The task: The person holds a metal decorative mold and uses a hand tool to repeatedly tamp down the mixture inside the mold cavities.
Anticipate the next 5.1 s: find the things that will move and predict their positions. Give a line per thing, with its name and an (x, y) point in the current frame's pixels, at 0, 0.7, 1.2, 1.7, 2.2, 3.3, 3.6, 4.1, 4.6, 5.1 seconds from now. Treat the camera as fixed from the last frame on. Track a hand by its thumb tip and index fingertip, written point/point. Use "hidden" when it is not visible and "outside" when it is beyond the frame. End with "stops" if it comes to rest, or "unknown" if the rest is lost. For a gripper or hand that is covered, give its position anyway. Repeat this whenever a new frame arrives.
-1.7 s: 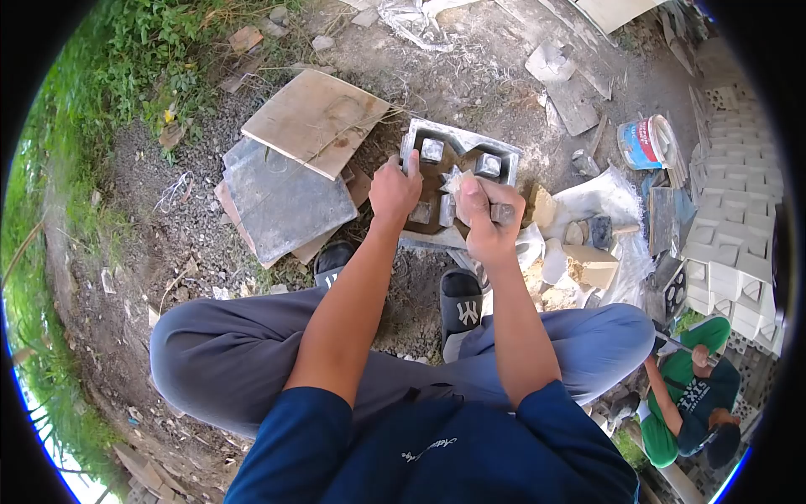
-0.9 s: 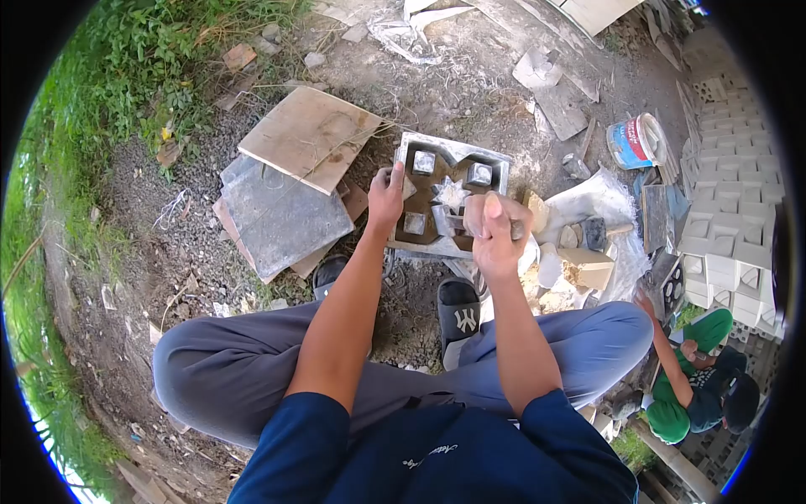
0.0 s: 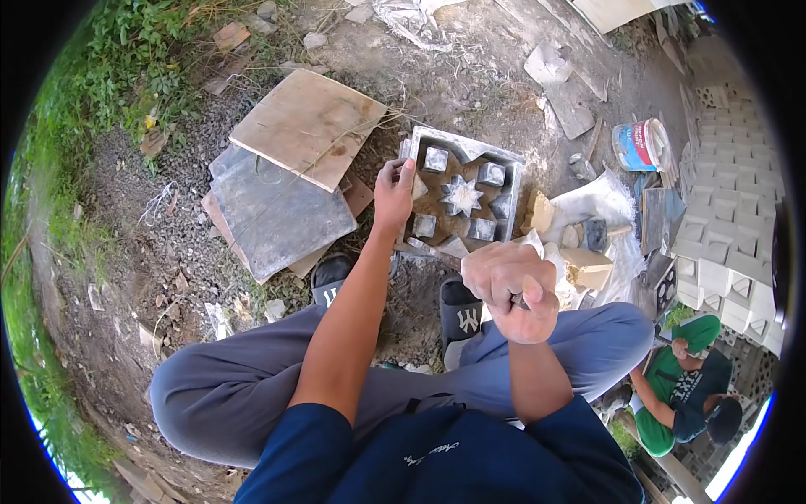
metal tamping tool with flat head: (479, 267) (439, 233) (440, 268) (440, 297) (447, 246) (454, 229) (463, 231) (447, 283) (428, 249) (423, 238)
right hand: (544, 289)/(515, 303) (488, 283)/(488, 298) (419, 321)/(429, 314) (419, 300)/(427, 301) (432, 311)/(436, 313) (468, 274)/(471, 290) (498, 231)/(482, 272) (480, 288)/(442, 285) (450, 303)/(453, 306) (436, 267)/(445, 285)

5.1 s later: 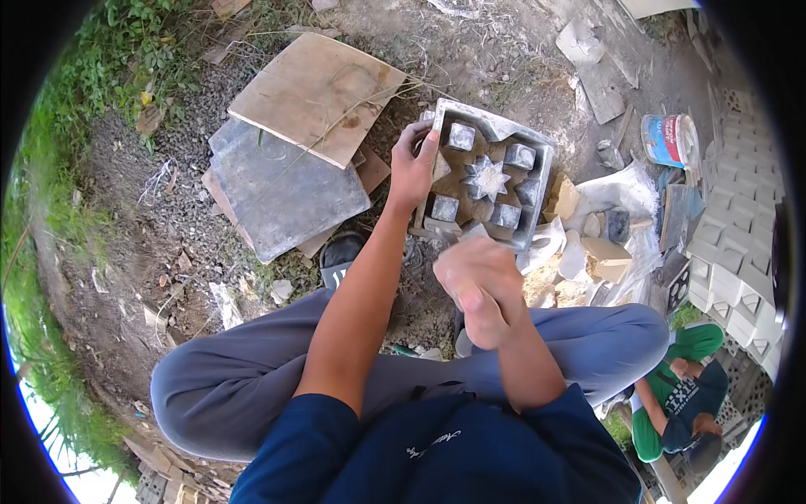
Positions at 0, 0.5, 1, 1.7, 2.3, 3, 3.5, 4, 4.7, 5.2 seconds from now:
metal tamping tool with flat head: (453, 247) hidden hidden (547, 252) (471, 237) (534, 274) (537, 259) (527, 234) (517, 219) (512, 218)
right hand: (468, 290)/(473, 298) (471, 254)/(476, 274) (461, 255)/(473, 274) (660, 303)/(609, 318) (517, 277)/(510, 292) (642, 287)/(587, 297) (592, 291)/(569, 301) (551, 312)/(551, 305) (501, 266)/(531, 277) (482, 273)/(517, 277)

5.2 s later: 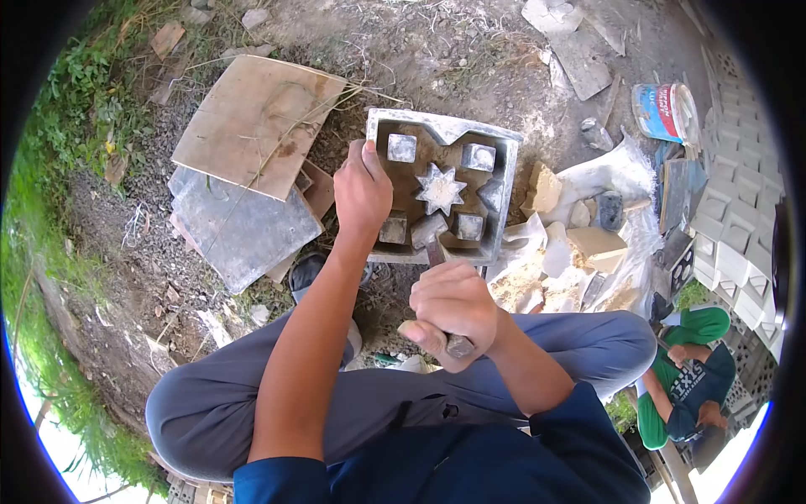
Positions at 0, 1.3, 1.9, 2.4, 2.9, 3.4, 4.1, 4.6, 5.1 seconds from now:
metal tamping tool with flat head: (438, 261) (447, 269) (433, 261) (437, 273) (454, 266) (457, 268) (441, 310) (439, 302) (483, 310)
right hand: (401, 330)/(444, 330) (472, 373)/(460, 339) (496, 272)/(485, 296) (444, 243)/(461, 280) (424, 218)/(423, 253) (433, 221)/(426, 249) (509, 271)/(468, 290) (402, 307)/(440, 304) (544, 303)/(510, 316)

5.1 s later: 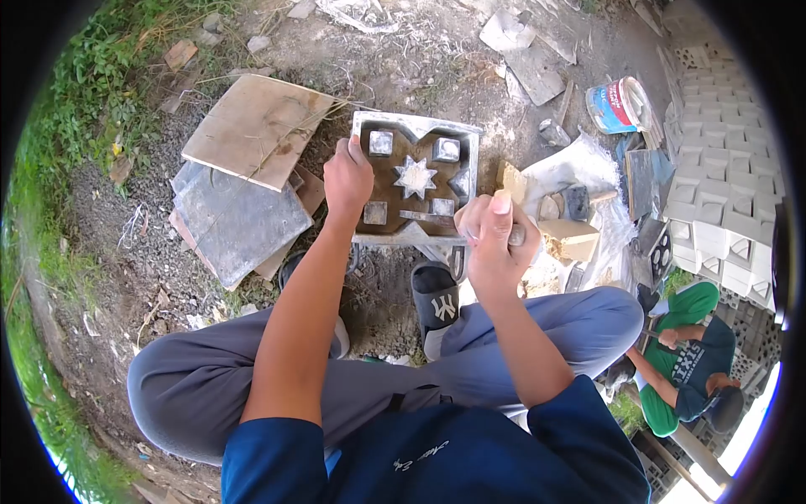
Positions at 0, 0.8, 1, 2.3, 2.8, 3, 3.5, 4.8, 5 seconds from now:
metal tamping tool with flat head: (453, 223) (488, 244) (490, 242) (480, 247) (485, 242) (480, 240) (481, 239) (501, 197) (507, 207)
right hand: (501, 199)/(480, 234) (534, 233)/(512, 265) (534, 222)/(510, 255) (513, 243)/(488, 262) (519, 232)/(499, 260) (499, 218)/(484, 246) (500, 220)/(482, 243) (534, 183)/(500, 200) (564, 206)/(527, 236)

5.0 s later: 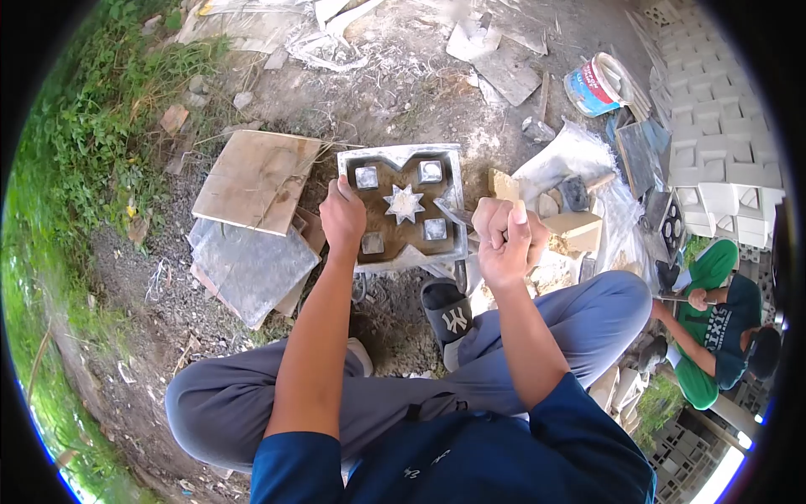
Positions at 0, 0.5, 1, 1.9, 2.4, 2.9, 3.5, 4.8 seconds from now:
metal tamping tool with flat head: (471, 220) (455, 217) (457, 215) (461, 213) (474, 209) (511, 210) hidden (503, 213)
right hand: (523, 208)/(499, 243) (501, 209)/(480, 243) (503, 193)/(484, 228) (491, 174)/(486, 211) (482, 165)/(476, 199) (491, 172)/(484, 209) (472, 162)/(466, 196) (469, 192)/(488, 227)

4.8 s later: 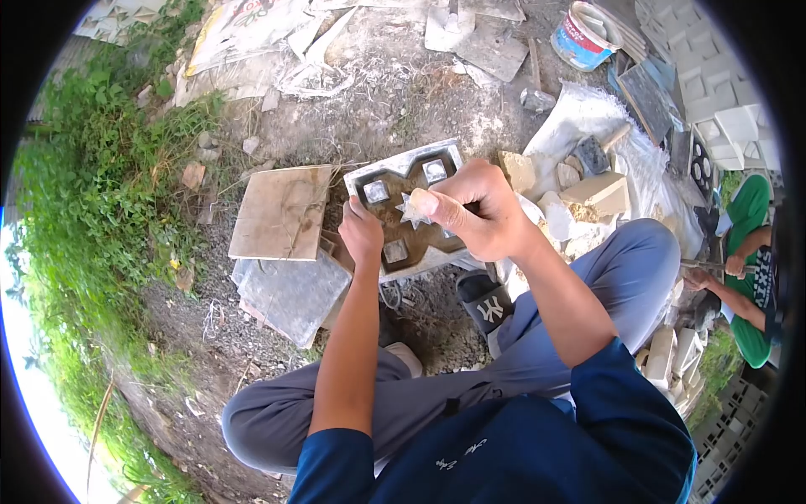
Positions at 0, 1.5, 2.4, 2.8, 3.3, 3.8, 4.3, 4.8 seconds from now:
metal tamping tool with flat head: (466, 209) (465, 207) (442, 224) (438, 227) (444, 225) (425, 250) (412, 247) (417, 246)
right hand: (418, 201)/(461, 225) (413, 197)/(460, 219) (440, 207)/(465, 233) (430, 208)/(458, 234) (485, 176)/(490, 224) (429, 232)/(466, 250) (407, 221)/(447, 247) (414, 222)/(451, 245)

